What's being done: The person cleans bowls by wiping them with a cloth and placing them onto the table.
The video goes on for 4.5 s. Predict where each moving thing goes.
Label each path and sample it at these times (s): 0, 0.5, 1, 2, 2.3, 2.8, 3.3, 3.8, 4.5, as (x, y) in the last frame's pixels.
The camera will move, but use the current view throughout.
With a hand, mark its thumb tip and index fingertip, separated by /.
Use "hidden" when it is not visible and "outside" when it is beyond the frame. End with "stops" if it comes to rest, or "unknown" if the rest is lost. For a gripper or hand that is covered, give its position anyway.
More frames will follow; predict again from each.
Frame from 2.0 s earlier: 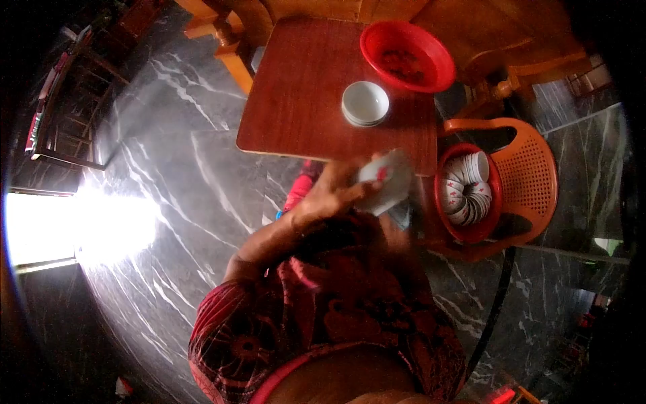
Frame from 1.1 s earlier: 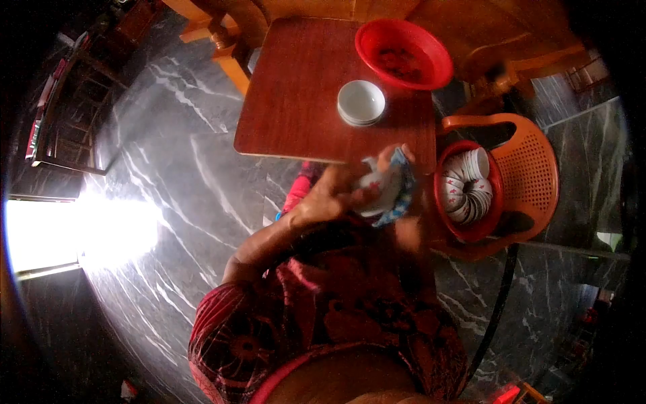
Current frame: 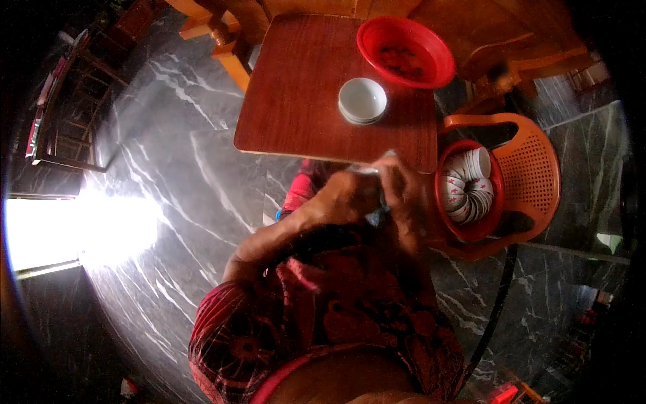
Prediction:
white bowl with red flower pattern: (373, 184) (382, 178) (358, 138) (289, 60) (320, 60) (332, 56) stops
white bowl with red flower pattern: (362, 99) (362, 99) (362, 99) (362, 99) (362, 99) (362, 99) (364, 100) (365, 99) (380, 196)
blue patterned cloth: (378, 202) (402, 206) (375, 187) (399, 201) (394, 198) (393, 197) (376, 190) (390, 212) (385, 186)
left hand: (373, 201)/(379, 187) (375, 186)/(377, 178) (350, 133)/(353, 128) (301, 71)/(302, 65) (322, 74)/(326, 70) (337, 67)/(337, 60) (349, 95)/(339, 91) (346, 89)/(342, 85) (379, 187)/(384, 174)
right hand: (385, 165)/(381, 165) (396, 159)/(377, 168) (378, 198)/(365, 205) (410, 223)/(401, 227) (409, 220)/(400, 223) (401, 209)/(394, 211) (386, 186)/(379, 183) (388, 186)/(381, 176) (388, 186)/(397, 159)

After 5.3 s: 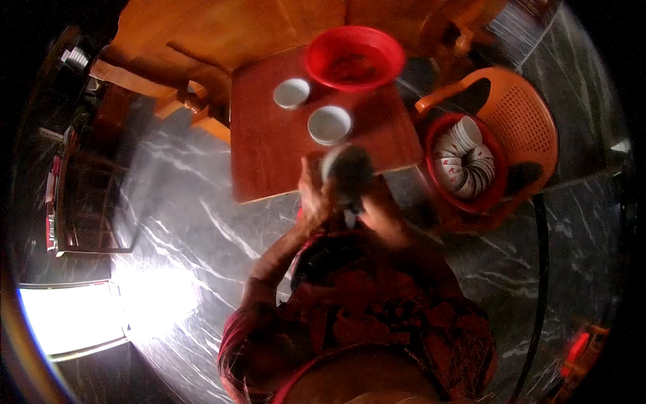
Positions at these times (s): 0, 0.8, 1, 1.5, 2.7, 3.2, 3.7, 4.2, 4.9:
white bowl with red flower pattern: (346, 174) (293, 191) (298, 190) (316, 186) (339, 201) (326, 185) (329, 203) (338, 210) (331, 191)
stack of white bowls: (330, 125) (332, 124) (355, 126) (379, 125) stops
blue patterned cloth: (350, 180) (314, 202) (312, 201) (328, 203) (347, 190) (335, 205) (326, 180) (336, 189) (339, 197)
left hand: (329, 174)/(321, 156) (277, 196)/(286, 184) (280, 194)/(290, 181) (295, 190)/(298, 176) (323, 199)/(322, 179) (312, 191)/(299, 172) (316, 197)/(320, 184) (322, 205)/(322, 187) (323, 199)/(307, 176)
right hand: (355, 190)/(354, 168) (338, 128)/(335, 126) (361, 134)/(356, 129) (384, 150)/(388, 149) (347, 183)/(339, 179) (343, 200)/(340, 191) (340, 218)/(325, 188) (341, 197)/(336, 178) (338, 195)/(338, 186)

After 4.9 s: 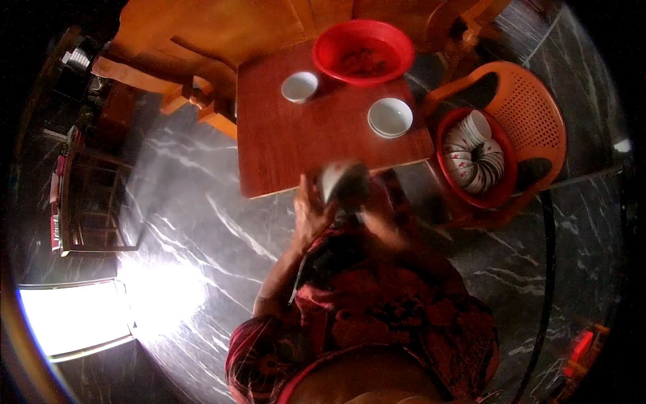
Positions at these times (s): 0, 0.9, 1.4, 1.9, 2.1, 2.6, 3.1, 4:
white bowl with red flower pattern: (343, 185) (343, 207) (336, 189) (339, 189) (346, 192) (340, 210) (335, 188) (340, 183)
blue patterned cloth: (351, 192) (338, 186) (346, 192) (348, 198) (361, 194) (332, 192) (352, 184) (360, 177)
left hand: (337, 193)/(320, 169) (333, 199)/(314, 170) (329, 195)/(295, 166) (329, 197)/(316, 172) (335, 201)/(321, 172) (338, 202)/(324, 173) (320, 197)/(296, 166) (331, 194)/(311, 162)
right hand: (350, 189)/(350, 181) (349, 186)/(337, 170) (345, 190)/(346, 177) (347, 194)/(351, 181) (355, 191)/(361, 169) (350, 194)/(333, 183) (345, 184)/(349, 166) (358, 179)/(358, 156)

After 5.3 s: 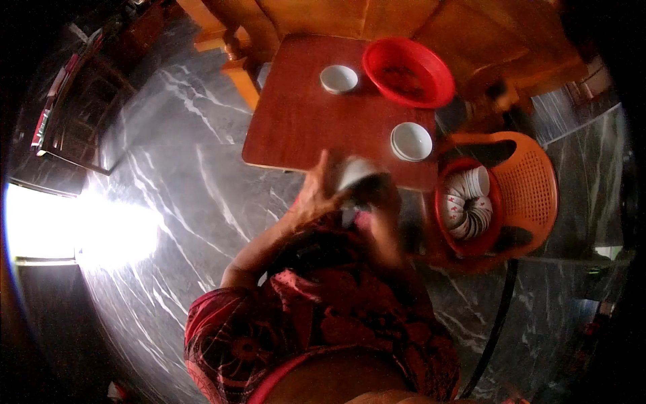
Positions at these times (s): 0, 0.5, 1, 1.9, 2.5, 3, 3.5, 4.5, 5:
white bowl with red flower pattern: (359, 179) (358, 188) (359, 193) (362, 187) (358, 195) (358, 179) (366, 194) (346, 218) (345, 181)
blue patterned cloth: (368, 192) (371, 182) (379, 176) (380, 200) (370, 180) (366, 189) (380, 205) (368, 210) (358, 199)
left hand: (352, 189)/(332, 145) (358, 196)/(352, 152) (351, 184)/(338, 147) (354, 201)/(341, 153) (357, 195)/(345, 151) (352, 189)/(328, 144) (360, 210)/(339, 158) (325, 221)/(300, 178) (334, 200)/(307, 161)
right hand: (364, 186)/(368, 174) (378, 188)/(374, 169) (370, 184)/(378, 163) (371, 193)/(386, 175) (372, 190)/(368, 165) (368, 185)/(367, 175) (373, 199)/(386, 180) (354, 210)/(366, 187) (361, 189)/(360, 178)

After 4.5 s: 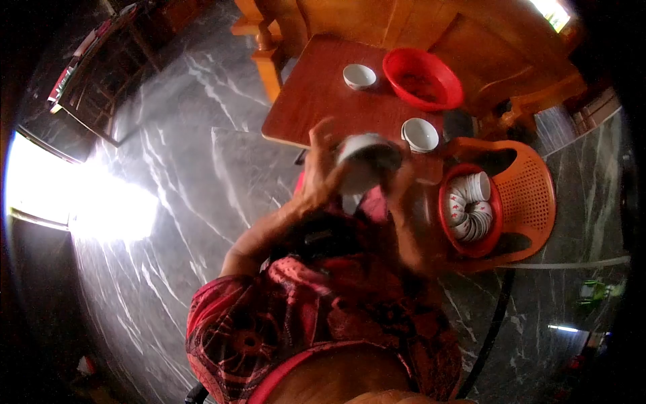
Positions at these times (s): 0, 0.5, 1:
white bowl with red flower pattern: (364, 164) (363, 141) (379, 102)
blue patterned cloth: (384, 162) (371, 167) (395, 111)
left hand: (346, 161)/(329, 121) (355, 145)/(335, 113) (375, 108)/(362, 86)
right hand: (372, 160)/(384, 140) (375, 157)/(374, 150) (392, 107)/(399, 95)

